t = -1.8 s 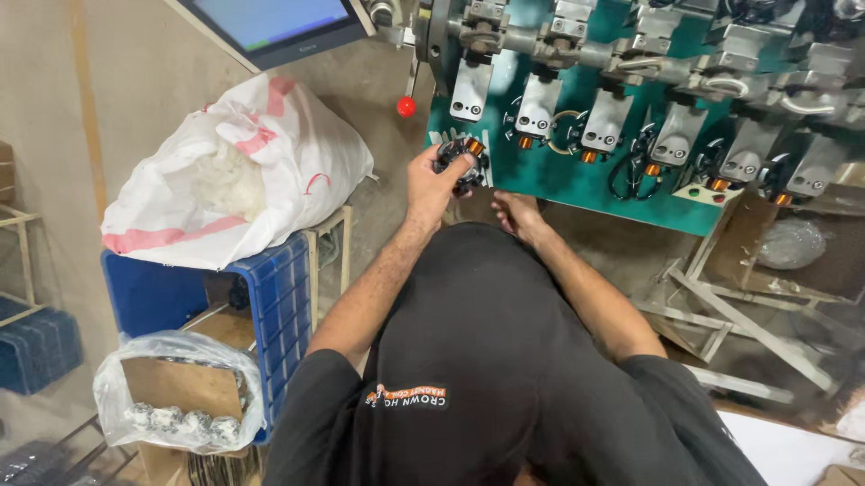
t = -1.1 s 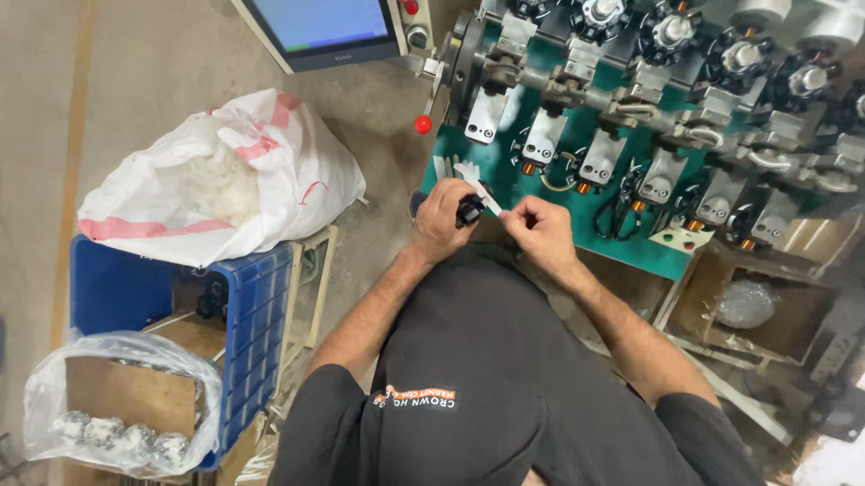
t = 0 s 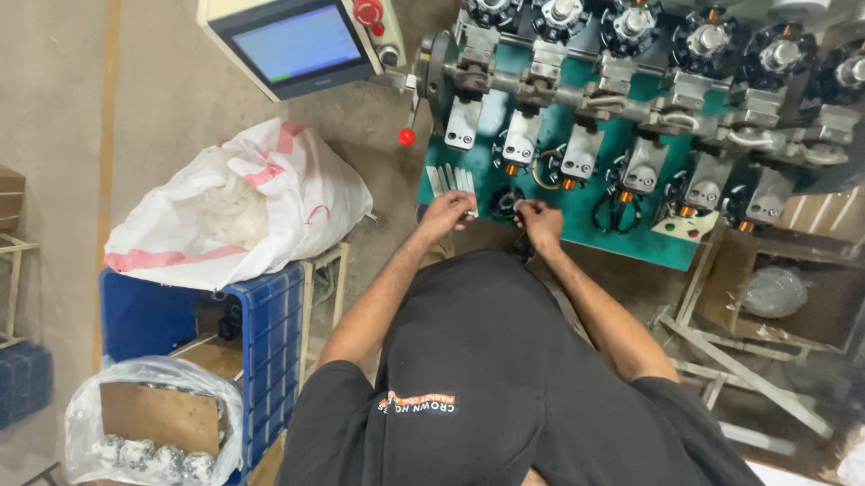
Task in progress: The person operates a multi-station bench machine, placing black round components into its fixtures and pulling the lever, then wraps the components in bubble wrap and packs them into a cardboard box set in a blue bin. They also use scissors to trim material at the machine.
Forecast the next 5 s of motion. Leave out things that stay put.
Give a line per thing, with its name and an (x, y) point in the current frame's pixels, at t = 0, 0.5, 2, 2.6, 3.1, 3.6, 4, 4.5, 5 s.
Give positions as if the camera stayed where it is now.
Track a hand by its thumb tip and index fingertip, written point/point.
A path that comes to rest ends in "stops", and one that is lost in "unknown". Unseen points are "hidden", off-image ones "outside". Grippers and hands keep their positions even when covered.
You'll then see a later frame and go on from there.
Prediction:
black stator with copper coil: (508, 203) hidden hidden (516, 181) stops
black stator with copper coil: (514, 157) (518, 153) (504, 184) (498, 163) (436, 214) (441, 192) (496, 190) (502, 220) (506, 207)
white tape strip: (470, 182) hidden hidden hidden (474, 191) (472, 187) (512, 186) hidden hidden
left hand: (481, 201)/(480, 194) (514, 102)/(528, 111) (492, 156)/(510, 167) (502, 160)/(500, 142) (446, 208)/(445, 203) (460, 195)/(453, 172) (503, 204)/(505, 163) (506, 203)/(502, 199) (537, 149)/(550, 156)
right hand: (515, 198)/(513, 203) (550, 141)/(527, 142) (538, 182)/(534, 173) (510, 204)/(510, 202) (475, 197)/(476, 204) (492, 200)/(499, 206) (524, 203)/(526, 178) (510, 216)/(515, 212) (585, 181)/(555, 184)

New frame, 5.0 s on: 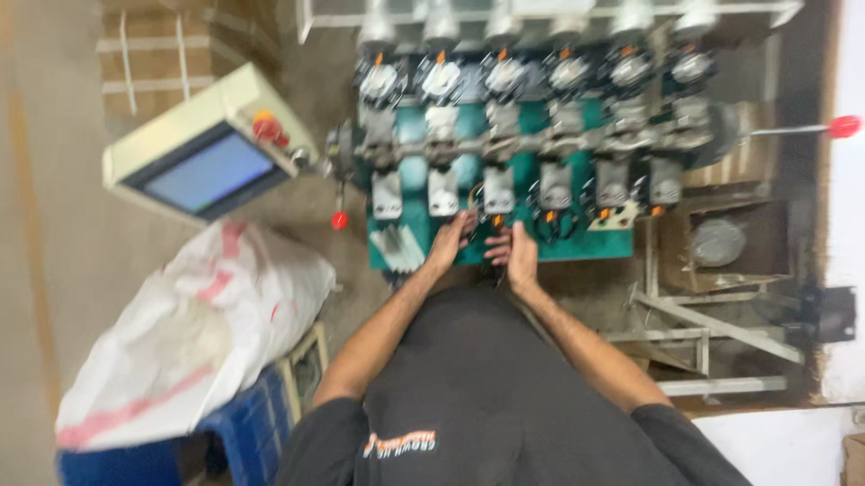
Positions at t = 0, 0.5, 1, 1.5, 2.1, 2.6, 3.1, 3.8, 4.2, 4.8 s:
black stator with copper coil: (459, 255) (459, 242) (458, 229) stops
black stator with copper coil: (496, 215) (494, 231) (448, 241) (469, 256) (459, 262) (437, 257) (401, 253) (380, 289) (417, 288) (445, 298)
white tape strip: (413, 244) (413, 244) hidden hidden hidden hidden hidden (414, 269) (436, 259) hidden
left hand: (467, 199)/(483, 199) (491, 205)/(478, 197) (455, 232)/(442, 217) (451, 255)/(460, 232) (449, 242)/(455, 236) (413, 224)/(436, 225) (416, 253)/(410, 240) (404, 296)/(390, 268) (422, 268)/(429, 246) (447, 296)/(459, 273)
right hand: (520, 214)/(496, 222) (495, 198)/(476, 221) (483, 246)/(481, 245) (469, 211)/(443, 224) (465, 230)/(459, 222) (449, 237)/(447, 232) (439, 272)/(445, 270) (415, 263)/(424, 269) (455, 254)/(461, 255) (452, 294)/(459, 280)

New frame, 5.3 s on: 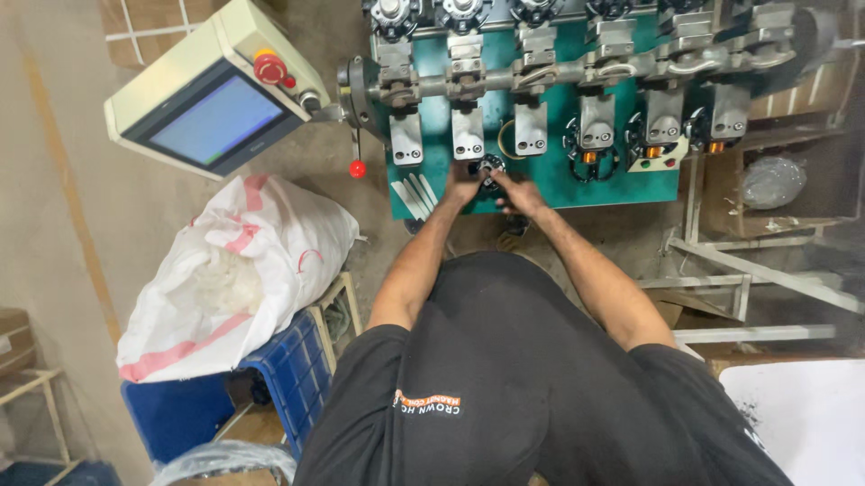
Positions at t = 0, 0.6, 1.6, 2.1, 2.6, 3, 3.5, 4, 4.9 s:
black stator with copper coil: (491, 181) (614, 281) hidden hidden hidden hidden hidden hidden hidden
black stator with copper coil: (491, 174) (623, 275) hidden hidden hidden hidden hidden hidden hidden
black stator with copper coil: (489, 167) (630, 267) hidden hidden hidden hidden hidden hidden hidden
black stator with copper coil: (591, 143) (591, 143) (591, 143) (582, 151) (500, 186) (493, 210) (473, 204) (482, 207) (389, 236)
left hand: (500, 156)/(492, 140) (553, 188)/(545, 171) (547, 97)/(560, 92) (585, 106)/(584, 93) (498, 168)/(500, 164) (474, 184)/(494, 189) (454, 179)/(480, 185) (463, 175)/(484, 187) (390, 227)/(388, 224)
right hand: (488, 164)/(494, 166) (632, 265)/(616, 257) (636, 209)/(626, 207) (594, 120)/(566, 143) (545, 188)/(540, 193) (515, 189)/(511, 183) (510, 201)/(501, 193) (497, 188)/(489, 181) (428, 208)/(429, 214)

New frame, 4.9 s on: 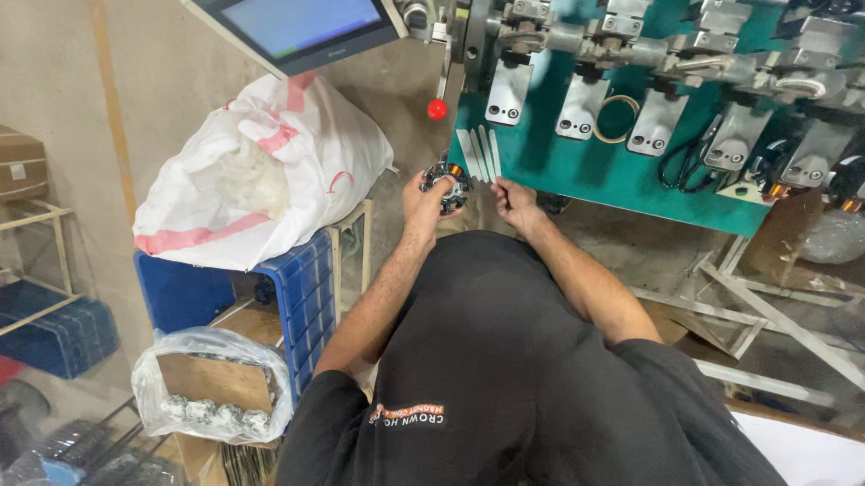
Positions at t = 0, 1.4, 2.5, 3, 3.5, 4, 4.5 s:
black stator with copper coil: (446, 188) (522, 221) (553, 147) stops
black stator with copper coil: (781, 175) (781, 175) (782, 178) (659, 203) (587, 205) (563, 177) (488, 167)
left hand: (450, 180)/(448, 175) (538, 214)/(557, 190) (791, 106)/(785, 94) (640, 204)/(665, 182) (595, 183)/(589, 181) (546, 143)/(566, 150) (492, 159)/(489, 153)
right hand: (491, 167)/(491, 173) (541, 216)/(549, 206) (839, 141)/(772, 156) (680, 159)/(648, 169) (597, 172)/(592, 164) (577, 170)/(579, 162) (518, 183)/(516, 185)

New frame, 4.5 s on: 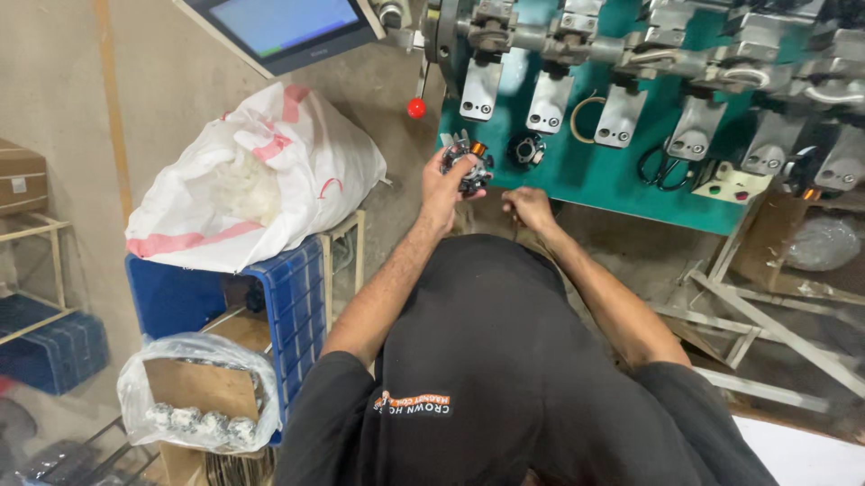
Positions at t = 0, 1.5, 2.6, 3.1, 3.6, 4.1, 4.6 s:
black stator with copper coil: (468, 166) (544, 201) (529, 143) stops
black stator with copper coil: (811, 177) (811, 177) (811, 177) (801, 184) (772, 185) (571, 184) (524, 180)
left hand: (471, 159)/(469, 154) (541, 216)/(562, 149) (510, 164)/(514, 164) (808, 136)/(798, 138) (804, 131)/(767, 120) (585, 175)/(579, 164) (509, 150)/(528, 153)
right hand: (499, 185)/(498, 187) (555, 217)/(559, 195) (646, 211)/(640, 202) outside/(823, 164) (817, 154)/(772, 174) (607, 180)/(604, 180) (565, 188)/(560, 178)

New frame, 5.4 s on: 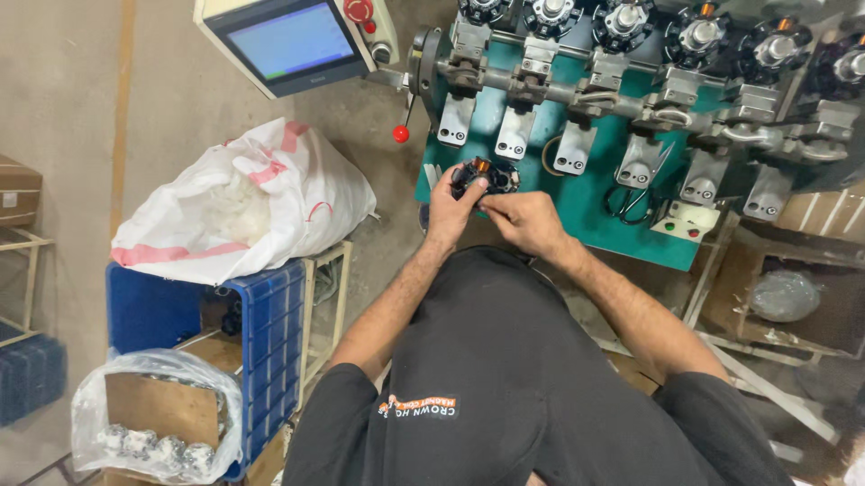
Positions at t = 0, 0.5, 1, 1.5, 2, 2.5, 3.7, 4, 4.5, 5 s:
black stator with copper coil: (504, 187) (504, 187) (504, 187) (504, 187) (504, 187) (507, 185) outside outside hidden hidden
black stator with copper coil: (503, 177) (503, 177) (503, 177) (503, 177) (503, 177) (508, 179) outside outside hidden hidden
black stator with copper coil: (472, 180) (406, 207) (417, 211) (476, 198) (478, 243) (509, 171) outside outside hidden hidden
white tape strip: (443, 190) (444, 193) (447, 210) (489, 192) (486, 248) hidden hidden hidden hidden hidden
left hand: (483, 180)/(477, 164) (411, 204)/(412, 202) (430, 221)/(422, 195) (480, 210)/(481, 177) (480, 242)/(497, 227) (521, 168)/(516, 143) (558, 229)/(554, 230) (488, 255)/(495, 251) (471, 254)/(463, 249) (396, 327)/(396, 325)
right hand: (487, 212)/(483, 202) (446, 203)/(444, 208) (458, 216)/(471, 223) (506, 211)/(503, 190) (489, 253)/(494, 237) (498, 182)/(509, 180) outside outside (570, 236)/(570, 230) (411, 288)/(411, 282)

